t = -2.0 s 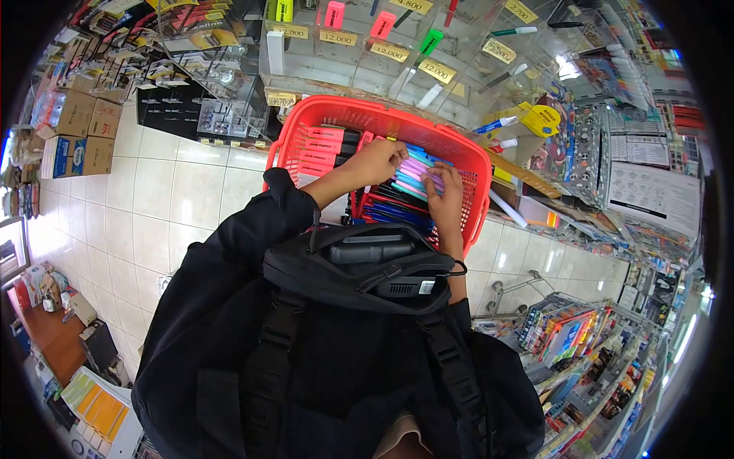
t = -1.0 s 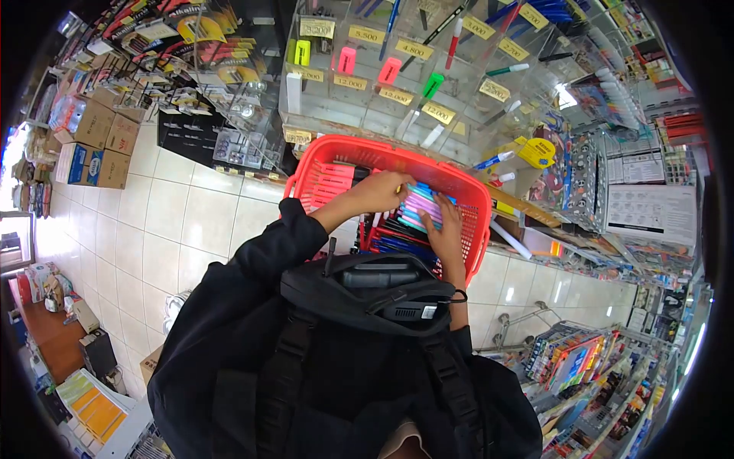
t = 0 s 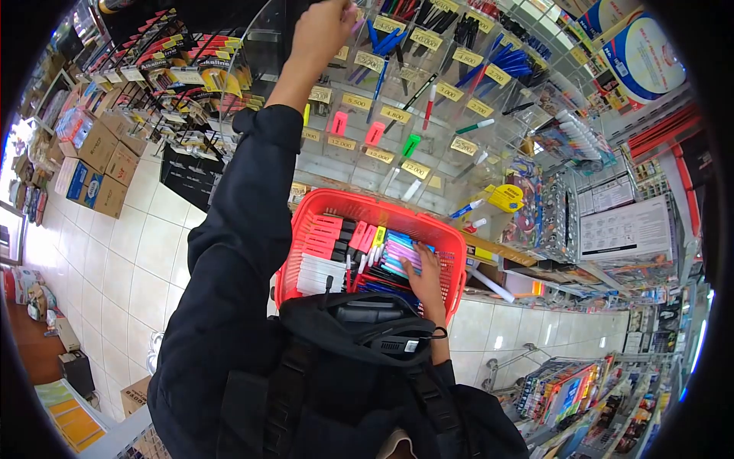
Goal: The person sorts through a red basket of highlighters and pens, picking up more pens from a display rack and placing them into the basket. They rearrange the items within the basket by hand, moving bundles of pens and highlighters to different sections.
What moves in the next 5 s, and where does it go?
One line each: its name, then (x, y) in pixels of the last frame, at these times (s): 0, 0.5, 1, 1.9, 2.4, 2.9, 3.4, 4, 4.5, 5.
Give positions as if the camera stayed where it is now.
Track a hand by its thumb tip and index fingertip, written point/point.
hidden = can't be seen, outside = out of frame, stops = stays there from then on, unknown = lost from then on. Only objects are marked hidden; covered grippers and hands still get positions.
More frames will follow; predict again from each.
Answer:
pink pen: (357, 22) (415, 231) (406, 248) (404, 255) (403, 255) (402, 254) hidden hidden hidden hidden
pink pen: hidden hidden hidden hidden hidden hidden (318, 63) (333, 17) (336, 13) (412, 241)
left hand: (360, 9)/(348, 7) (416, 214)/(416, 208) (388, 241)/(388, 239) (387, 248)/(387, 245) (387, 248)/(388, 247) (385, 248)/(387, 247) (397, 251)/(397, 249) (339, 18)/(328, 13) (340, 16)/(330, 13) (405, 242)/(405, 236)
right hand: (403, 260)/(415, 245) (429, 250)/(431, 240) (411, 256)/(414, 250) (408, 261)/(413, 254) (410, 259)/(413, 252) (413, 257)/(417, 252) (416, 258)/(419, 252) (416, 257)/(419, 253) (416, 257)/(420, 253) (434, 253)/(433, 245)

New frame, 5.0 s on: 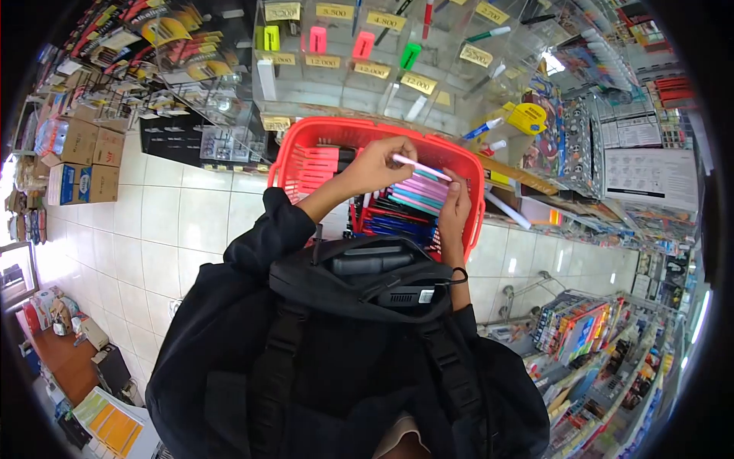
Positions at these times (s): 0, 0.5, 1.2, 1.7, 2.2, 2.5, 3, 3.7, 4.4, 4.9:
pink pen: (421, 168) (411, 180) (416, 182) (416, 184) (415, 183) (415, 183) (415, 184) (415, 185) hidden hidden
left hand: (414, 170)/(413, 163) (403, 181)/(404, 176) (397, 177)/(393, 174) (401, 185)/(391, 183) (401, 178)/(390, 179) (401, 183)/(392, 181) (400, 181)/(391, 178) (400, 181)/(392, 177) (416, 173)/(411, 170) outside
right hand: (448, 181)/(446, 171) (419, 189)/(423, 179) (426, 191)/(427, 182) (423, 194)/(424, 179) (421, 196)/(421, 181) (424, 197)/(423, 183) (425, 196)/(427, 184) stops

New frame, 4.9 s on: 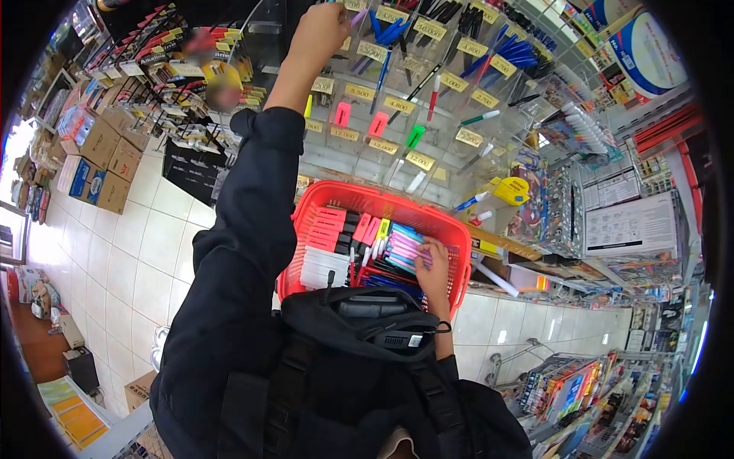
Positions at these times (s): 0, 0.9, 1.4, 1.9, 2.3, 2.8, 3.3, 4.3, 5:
lilac pen: (357, 20) (417, 237) (410, 244) (410, 246) (411, 248) (411, 248) (411, 248) hidden hidden
black pen: hidden hidden hidden hidden hidden hidden hidden (598, 86) (470, 227)
left hand: (346, 20)/(343, 14) (414, 236)/(416, 230) (398, 236)/(400, 231) (394, 241)/(395, 240) (400, 239)/(398, 239) (431, 185)/(430, 183) (327, 184)/(327, 184) (313, 210)/(305, 200) (316, 211)/(315, 200)
right hand: (419, 258)/(421, 250) (438, 247)/(437, 242) (414, 252)/(418, 246) (419, 249)/(423, 250) (418, 248)/(422, 250) (422, 251)/(425, 252) (473, 223)/(472, 225) (611, 95)/(617, 90) (495, 229)/(496, 218)

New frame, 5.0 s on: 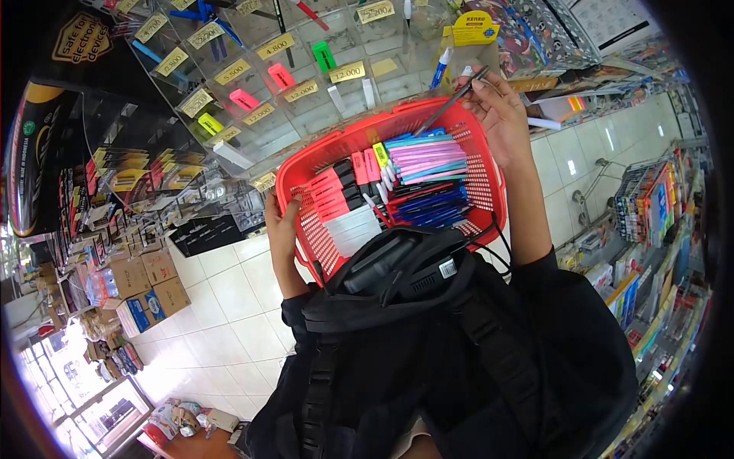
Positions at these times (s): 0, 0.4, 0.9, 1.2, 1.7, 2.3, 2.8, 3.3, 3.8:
black pen: (451, 101) (416, 132) (407, 140) (411, 143) (411, 143) (411, 143) (411, 143) (411, 143) hidden
black pen: hidden hidden hidden hidden hidden outside (410, 50) (423, 127) (409, 144)
right hand: (480, 85)/(474, 71) (415, 138)/(401, 125) (423, 148)/(415, 135) (406, 125)/(399, 116) outside outside (433, 25)/(416, 31) (430, 133)/(425, 120) (428, 144)/(423, 139)

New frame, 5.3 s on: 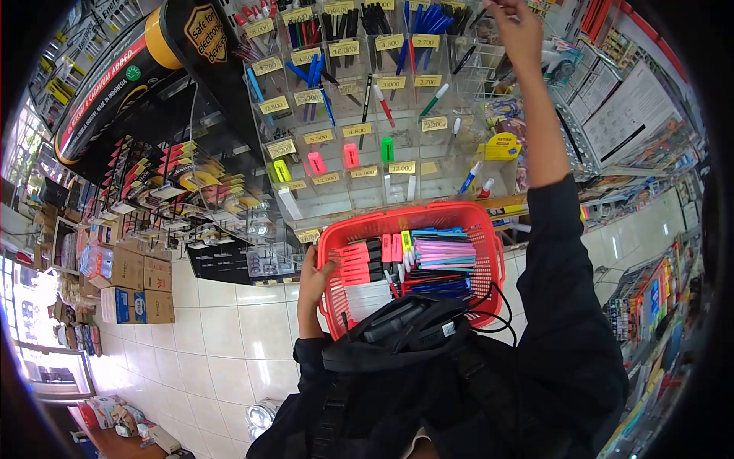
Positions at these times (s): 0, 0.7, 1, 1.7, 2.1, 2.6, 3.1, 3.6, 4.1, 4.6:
black pen: (481, 15) (491, 161) (491, 165) (462, 190) (429, 230) (436, 231) (436, 231) (436, 231) (436, 231) hidden
black pen: hidden hidden hidden hidden hidden hidden hidden (455, 26) (531, 45) (456, 197)
right hand: (494, 6)/(495, 3) (509, 150)/(502, 138) (508, 155)/(501, 143) (460, 188)/(458, 178) (438, 230)/(433, 222) (441, 224)/(434, 218) (464, 90)/(463, 80) (448, 28)/(455, 27) (539, 38)/(528, 38) (470, 185)/(460, 178)

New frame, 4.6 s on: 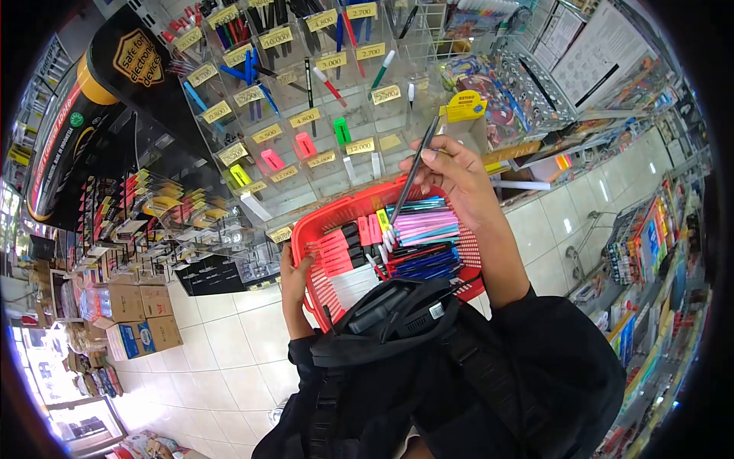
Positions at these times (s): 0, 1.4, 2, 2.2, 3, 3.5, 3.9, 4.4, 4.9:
black pen: (414, 170) (406, 206) (414, 204) (414, 204) (414, 204) (414, 204) (414, 204) (414, 204) hidden
black pen: hidden hidden hidden hidden outside (414, 130) (453, 137) (439, 159) (406, 206)
right hand: (428, 154)/(416, 147) (417, 206)/(411, 197) (414, 93)/(416, 101) (412, 13)/(414, 5) outside (452, 95)/(444, 80) (480, 136)/(471, 120) (436, 170)/(430, 158) (417, 211)/(410, 201)

